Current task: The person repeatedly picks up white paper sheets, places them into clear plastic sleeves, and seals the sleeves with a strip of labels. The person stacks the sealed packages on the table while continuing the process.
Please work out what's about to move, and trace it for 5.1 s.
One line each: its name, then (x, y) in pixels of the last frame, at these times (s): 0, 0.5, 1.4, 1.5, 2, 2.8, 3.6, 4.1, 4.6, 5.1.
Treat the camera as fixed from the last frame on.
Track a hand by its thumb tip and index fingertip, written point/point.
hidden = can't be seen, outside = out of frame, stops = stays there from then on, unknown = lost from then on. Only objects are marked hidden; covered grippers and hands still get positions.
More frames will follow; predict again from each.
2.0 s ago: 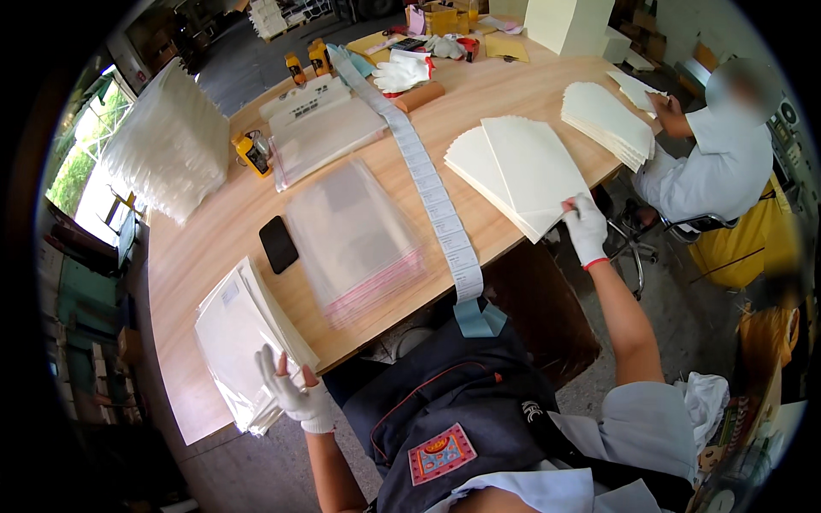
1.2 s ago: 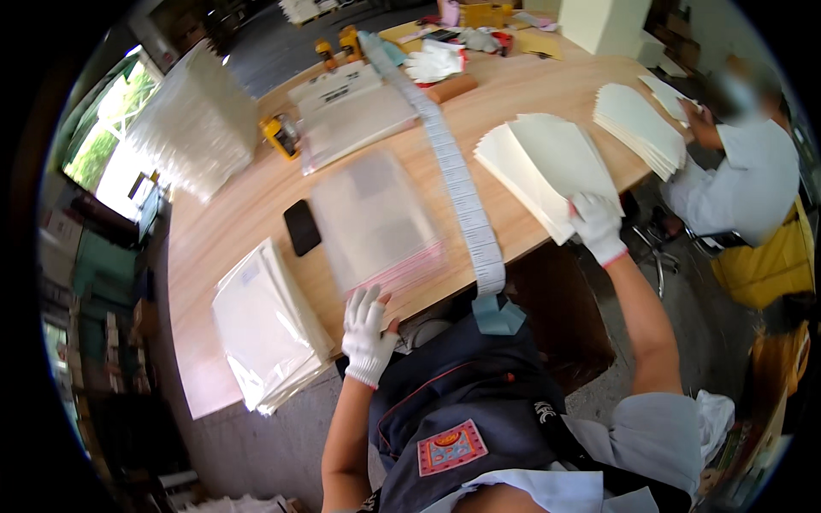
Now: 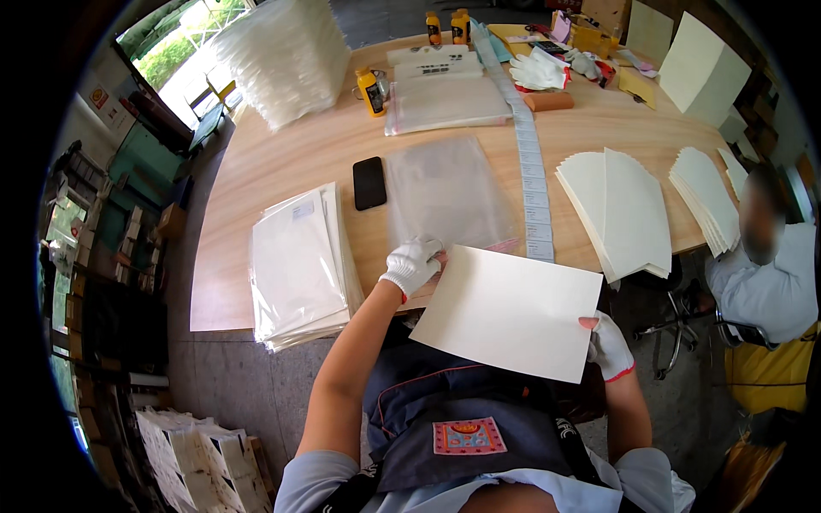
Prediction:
white paper sheet: (511, 312) (506, 309) (493, 276) (490, 276) (459, 235) (456, 245) (454, 252) (455, 253) (455, 253) (448, 264)
clear plastic sleeve: (449, 203) (448, 202) (451, 221) (453, 225) (454, 240) (455, 250) (451, 254) (452, 255) (452, 255) (445, 266)
long strip of labels: (532, 173) (532, 173) (532, 173) (532, 173) (532, 173) (532, 173) (532, 173) (540, 196) (544, 203) (532, 180)
small printed label: hidden hidden hidden hidden hidden hidden hidden hidden (555, 323) (460, 304)
left hand: (431, 259)/(437, 251) (423, 249)/(427, 239) (460, 296)/(465, 290) (465, 306)/(468, 300) (439, 320)/(443, 323) (418, 325)/(425, 332) (420, 319)/(410, 324) (457, 336)/(466, 334) (537, 324)/(541, 325) (406, 330)/(405, 334)
right hand: (586, 318)/(569, 311) (582, 317)/(567, 313) (536, 320)/(531, 317) (531, 320)/(526, 317) (481, 317)/(470, 320) (566, 294)/(562, 295) (519, 294)/(528, 292) (540, 313)/(542, 303) (555, 343)/(566, 334) (470, 293)/(468, 293)

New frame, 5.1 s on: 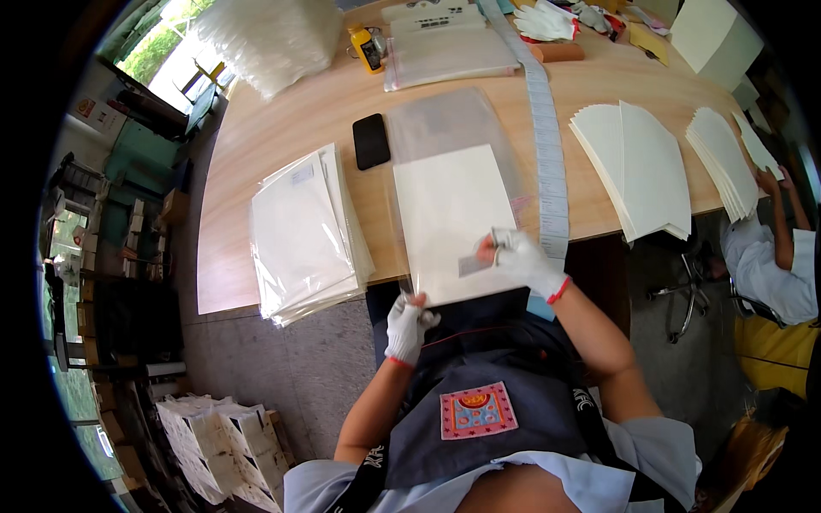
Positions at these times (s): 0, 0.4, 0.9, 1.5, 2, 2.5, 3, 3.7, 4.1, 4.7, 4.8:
white paper sheet: (458, 222) (459, 254) (450, 249) (303, 224) (301, 231) stops
white paper sheet: (654, 168) (654, 168) (654, 168) (654, 168) (649, 172) (676, 186) (532, 284) (522, 236) (508, 228) (477, 201) (468, 201)
clear plastic sleeve: (455, 224) (456, 257) (449, 252) (303, 227) (301, 234) stops
clear plastic sleeve: hidden (449, 156) (449, 156) (449, 156) (449, 156) (449, 156) (455, 158) (446, 167) (455, 178) (476, 206) (467, 206)
small printed label: (473, 264) (471, 196) (462, 194) (305, 177) stops
left hand: (417, 294)/(417, 299) (426, 330)/(426, 334) (410, 316)/(410, 304) (321, 282)/(306, 261) (313, 283)/(297, 262) (442, 246)/(441, 224) (436, 225)/(439, 212) (446, 224)/(419, 212) (448, 222)/(443, 210) (479, 293)/(484, 292) (469, 289)/(475, 289)
right hand: (483, 252)/(481, 253) (472, 191)/(478, 185) (511, 294)/(517, 298) (414, 238)/(413, 239) (678, 219)/(671, 227) (691, 228)/(689, 225) (612, 280)/(592, 275) (579, 279)/(571, 280) (571, 264)/(567, 266) (533, 269)/(516, 261) (525, 273)/(507, 269)

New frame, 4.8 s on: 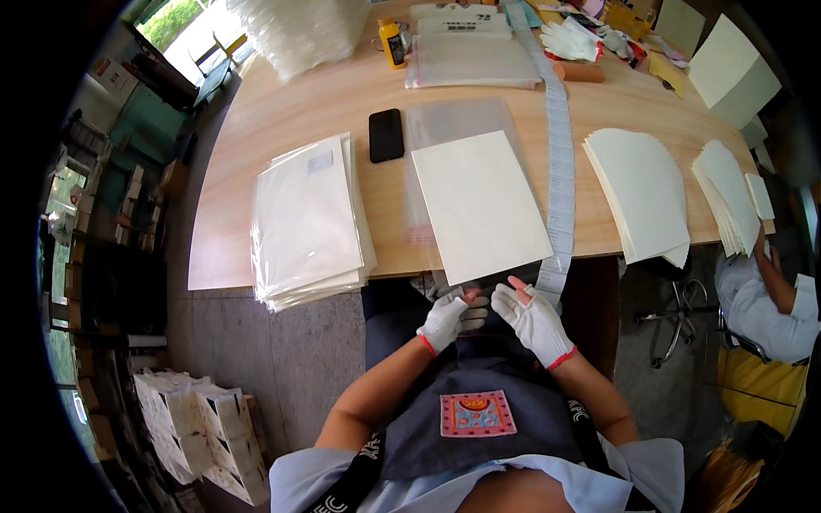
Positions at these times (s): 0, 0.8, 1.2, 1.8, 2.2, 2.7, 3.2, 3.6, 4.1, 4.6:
white paper sheet: (480, 206) (477, 213) (478, 218) (470, 218) (462, 217) (468, 218) (468, 218) (464, 260) (460, 259) (303, 215)
clear plastic sleeve: (478, 212) (475, 219) (475, 222) (467, 219) (459, 218) (465, 220) (465, 220) (461, 262) (457, 261) (301, 218)
long strip of labels: (561, 139) (561, 139) (561, 139) (561, 139) (561, 139) (574, 173) (567, 144) (568, 154) stops
small printed label: hidden hidden hidden hidden hidden (557, 308) (576, 295) (478, 222) (482, 204) (319, 164)
left hand: (470, 293)/(475, 294) (436, 299)/(442, 305) (421, 308)/(417, 299) (421, 288)/(414, 295) (409, 293)/(406, 293) (534, 304)/(539, 304) (493, 294)/(497, 290) (420, 332)/(422, 333) (414, 322)/(420, 312) (278, 286)/(270, 269)
right hand: (527, 284)/(510, 278) (502, 305)/(500, 295) (606, 349)/(610, 345) (531, 268)/(542, 267) (521, 277)/(527, 258) (564, 326)/(571, 312) (560, 301)/(567, 295) (494, 216)/(493, 213) (520, 280)/(535, 281) (353, 242)/(377, 250)

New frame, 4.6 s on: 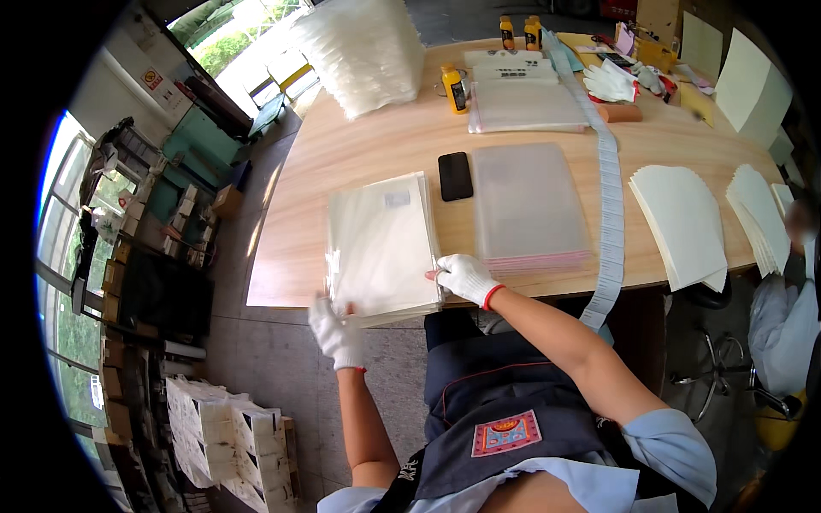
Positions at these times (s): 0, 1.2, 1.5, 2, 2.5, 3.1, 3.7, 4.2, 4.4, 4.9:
white paper sheet: (680, 224) (690, 215) (619, 253) (598, 290) (583, 289) (548, 246) (543, 238) (544, 245) (541, 245) (550, 244)
clear plastic sleeve: (527, 205) (527, 205) (517, 198) (526, 205) (535, 208) (543, 249) (541, 243) (543, 249) (540, 250) (548, 248)
left hand: (351, 309)/(343, 293) (516, 269)/(520, 253) (504, 252)/(507, 244) (497, 247)/(503, 240) (520, 261)/(500, 240) (545, 328)/(549, 327) (506, 321)/(508, 325) (503, 322)/(504, 327) (502, 324)/(505, 329) (508, 322)/(513, 324)
right hand: (428, 272)/(450, 281) (708, 252)/(708, 251) (672, 294)/(665, 289) (636, 339)/(627, 332) (609, 342)/(599, 340) (580, 304)/(570, 297) (519, 325)/(523, 322) (637, 312)/(639, 314) (575, 327)/(569, 315) (527, 329)/(532, 321)

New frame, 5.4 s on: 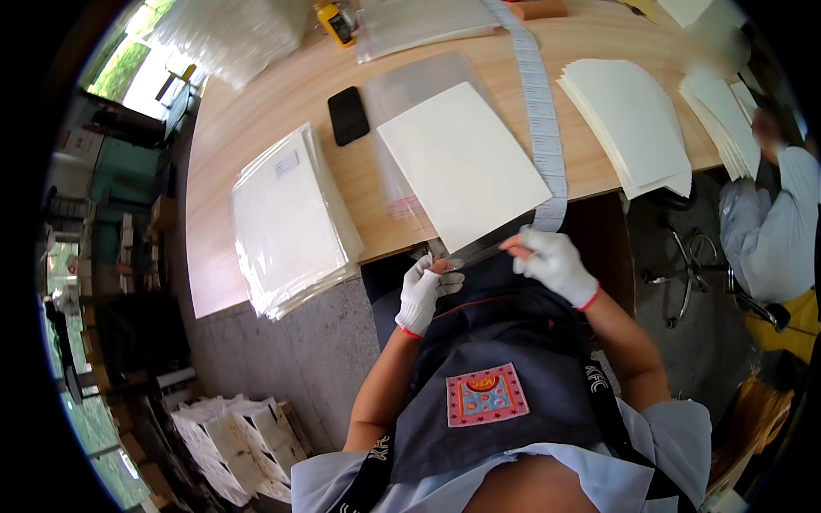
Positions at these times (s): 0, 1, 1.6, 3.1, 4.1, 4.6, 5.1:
white paper sheet: (463, 165) (459, 167) (463, 174) (453, 187) (453, 187) (451, 229) (448, 232)
clear plastic sleeve: (462, 173) (459, 174) (462, 180) (449, 189) (449, 189) (448, 232) (446, 235)
long strip of labels: (539, 109) (539, 109) (539, 109) (539, 109) (540, 124) (532, 94) (532, 94)
small printed label: hidden hidden hidden hidden (588, 228) (466, 172) (460, 165)
left hand: (439, 261)/(446, 264) (435, 262)/(443, 264) (421, 274)/(432, 281) (461, 249)/(465, 231) (526, 275)/(529, 277) (420, 314)/(422, 305) (424, 310)/(426, 303)
right hand: (514, 256)/(513, 251) (450, 266)/(454, 257) (646, 258)/(646, 264) (570, 259)/(576, 251) (585, 253)/(594, 246) (479, 162)/(481, 163) (500, 157)/(514, 143)

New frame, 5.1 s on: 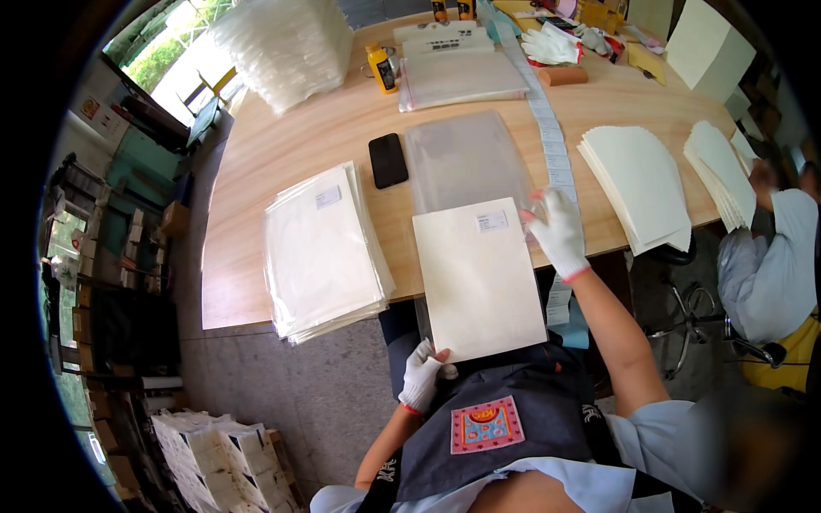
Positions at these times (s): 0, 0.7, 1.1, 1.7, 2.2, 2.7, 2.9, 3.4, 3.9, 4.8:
white paper sheet: (478, 280) (311, 252) (324, 249) stops
white paper sheet: (639, 185) (639, 185) (639, 185) (639, 181) (576, 218) (544, 250) (545, 253) (522, 249) (471, 226) (471, 232)
clear plastic sleeve: (476, 282) (310, 255) (324, 252) stops
clear plastic sleeve: (468, 171) (468, 171) (468, 171) (468, 171) (464, 174) (470, 175) (475, 183) (481, 201) (473, 232) (473, 239)
small printed label: (491, 221) (319, 195) (327, 197) stops
left hand: (444, 351)/(446, 345) (289, 321)/(277, 306) (280, 326)/(260, 312) (456, 266)/(455, 242) (450, 233)/(454, 220) (439, 222)/(446, 211) (459, 238)/(452, 215) (495, 290)/(496, 284) (462, 311)/(466, 312) (448, 322)/(455, 329)
right hand: (527, 217)/(539, 204) (375, 271)/(392, 274) (604, 245)/(600, 247) (672, 219)/(661, 222) (646, 249)/(635, 242) (598, 294)/(593, 291) (590, 299)/(583, 299) (560, 298)/(554, 294) (508, 303)/(499, 300) (583, 285)/(585, 284)

